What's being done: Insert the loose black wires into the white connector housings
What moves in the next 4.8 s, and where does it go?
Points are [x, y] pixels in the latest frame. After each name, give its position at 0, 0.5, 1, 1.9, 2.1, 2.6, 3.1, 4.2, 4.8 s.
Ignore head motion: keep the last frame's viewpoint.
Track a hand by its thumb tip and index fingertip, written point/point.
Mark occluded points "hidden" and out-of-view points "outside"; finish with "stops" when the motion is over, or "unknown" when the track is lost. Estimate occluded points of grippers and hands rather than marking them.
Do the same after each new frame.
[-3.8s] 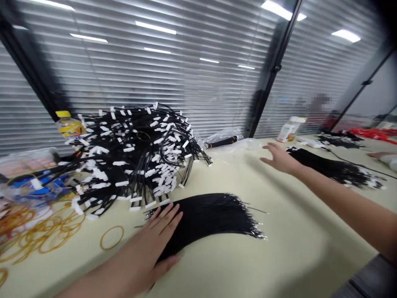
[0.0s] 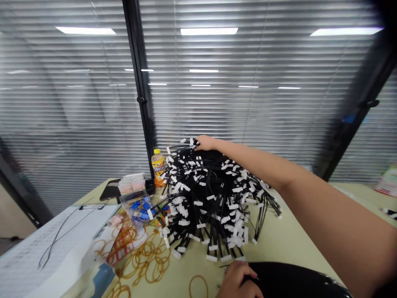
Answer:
bundle of black cables with white connectors: [203, 151] [213, 110] [249, 86] [354, 238] [368, 239] [340, 243] [340, 234] [376, 254] [387, 256]
left hand: [258, 294]/[258, 297] outside [249, 296]/[253, 295] [253, 290]/[256, 292] [253, 290]/[255, 292] [250, 286]/[251, 278] [290, 210]/[283, 207] [330, 224]/[320, 223] [367, 242]/[346, 231]
right hand: [192, 147]/[194, 145] [204, 94]/[204, 92] [254, 63]/[246, 69] [336, 231]/[339, 229] [349, 238]/[349, 234] [310, 239]/[309, 234] [335, 236]/[332, 232] [329, 237]/[324, 229] [333, 235]/[327, 220]

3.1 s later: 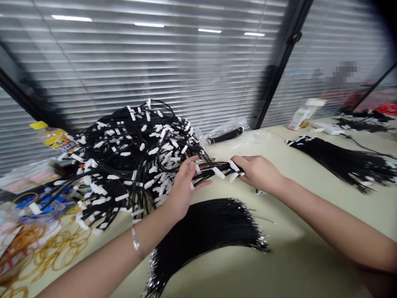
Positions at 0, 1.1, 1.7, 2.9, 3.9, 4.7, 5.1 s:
bundle of black cables with white connectors: [234, 169] [257, 175] [262, 175] [241, 174] [241, 171] [246, 174] [244, 174]
left hand: [190, 161]/[197, 158] [232, 162]/[228, 164] [249, 169]/[241, 165] [210, 172]/[209, 176] [217, 181]/[213, 172] [223, 187]/[217, 178] [207, 231]/[208, 192]
right hand: [236, 171]/[236, 168] [234, 173]/[233, 168] [237, 170]/[236, 160] [233, 177]/[235, 174] [240, 173]/[239, 168] [252, 177]/[249, 171] [251, 177]/[249, 170]

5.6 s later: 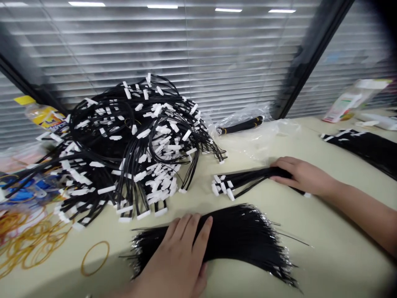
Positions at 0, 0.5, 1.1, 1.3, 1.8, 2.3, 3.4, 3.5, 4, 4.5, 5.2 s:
large bunch of loose black wires: [211, 234] [211, 231] [216, 239] [218, 251] [222, 278] [221, 274] [220, 273] [220, 272] [223, 277] [226, 289] [226, 289]
single black cable harness with white connectors: hidden [274, 185] [271, 186] [270, 185] [270, 186] [271, 187] [272, 187] [271, 187] [274, 186] [273, 190] [222, 207]
left hand: [197, 255]/[210, 220] [203, 251]/[211, 222] [201, 259]/[214, 232] [209, 276]/[219, 244] outside/[227, 269] [218, 293]/[225, 264] [210, 293]/[223, 263] [213, 292]/[222, 262] outside/[220, 254] [193, 233]/[197, 199] [178, 206]/[181, 204]
right hand: [273, 177]/[270, 168] [260, 191]/[255, 181] [252, 189]/[250, 183] [253, 189]/[253, 185] [253, 189]/[248, 182] [253, 190]/[248, 185] [253, 191]/[247, 185] [253, 191]/[247, 186] [257, 187]/[253, 185] [238, 191]/[235, 185] [163, 262]/[167, 260]

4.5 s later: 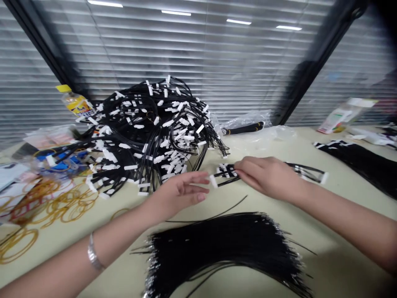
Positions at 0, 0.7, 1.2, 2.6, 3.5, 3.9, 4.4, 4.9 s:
single black cable harness with white connectors: [267, 171] [226, 185] [222, 188] [221, 188] [237, 183] [223, 187] [218, 190] [218, 188]
left hand: [206, 195]/[207, 176] [190, 184]/[192, 183] [191, 184]/[194, 184] [191, 192]/[193, 187] [192, 180]/[196, 182] [195, 193]/[193, 186] stops
right hand: [241, 172]/[237, 169] [180, 219]/[181, 220] [172, 237]/[175, 240] [164, 235]/[171, 232] [188, 235]/[178, 240] [181, 245]/[181, 250] [176, 264]/[175, 273] [173, 263]/[176, 271]

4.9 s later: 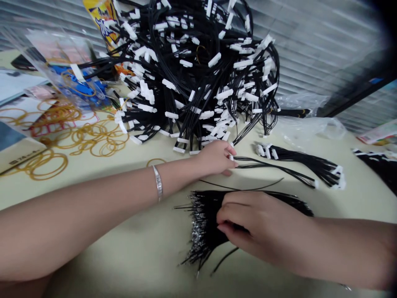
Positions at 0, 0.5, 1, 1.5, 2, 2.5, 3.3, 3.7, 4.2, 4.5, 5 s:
single black cable harness with white connectors: [275, 165] [275, 164] [274, 166] [276, 166] [277, 167] [278, 167] [294, 172] [299, 186] [294, 184] [283, 175] [275, 178]
few black wires with metal terminals: hidden hidden [251, 215] [265, 208] [260, 213] [269, 215] hidden [389, 207] [328, 186] [287, 170] [277, 174]
left hand: [239, 165]/[237, 157] [239, 165]/[237, 157] [239, 164]/[237, 157] [239, 164]/[238, 158] [239, 164]/[238, 157] [240, 164]/[239, 157] [248, 172]/[242, 158] [250, 174]/[242, 160] [247, 166]/[240, 158] [241, 165]/[237, 159] [248, 170]/[235, 162]
right hand: [224, 223]/[222, 230] [221, 222]/[224, 227] [226, 218]/[224, 223] [231, 209]/[226, 211] [225, 216]/[220, 215] [240, 209]/[236, 214] unknown

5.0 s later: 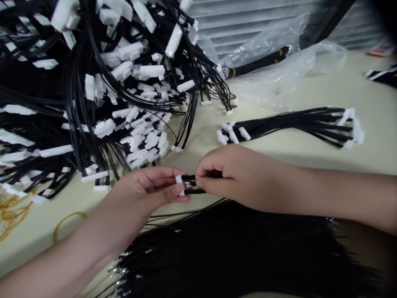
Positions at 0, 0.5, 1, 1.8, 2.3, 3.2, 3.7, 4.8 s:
left hand: [188, 192]/[181, 178] [190, 188]/[183, 178] [187, 184]/[184, 173] [185, 177]/[185, 182] [182, 175]/[182, 183] [182, 177]/[184, 179] [181, 177]/[183, 176] [182, 180]/[183, 174]
right hand: [202, 182]/[206, 194] [203, 184]/[205, 189] [198, 181]/[203, 188] [195, 185]/[198, 191] [193, 181]/[197, 188] [194, 178]/[196, 184] [198, 179]/[199, 185] [194, 176]/[197, 186]

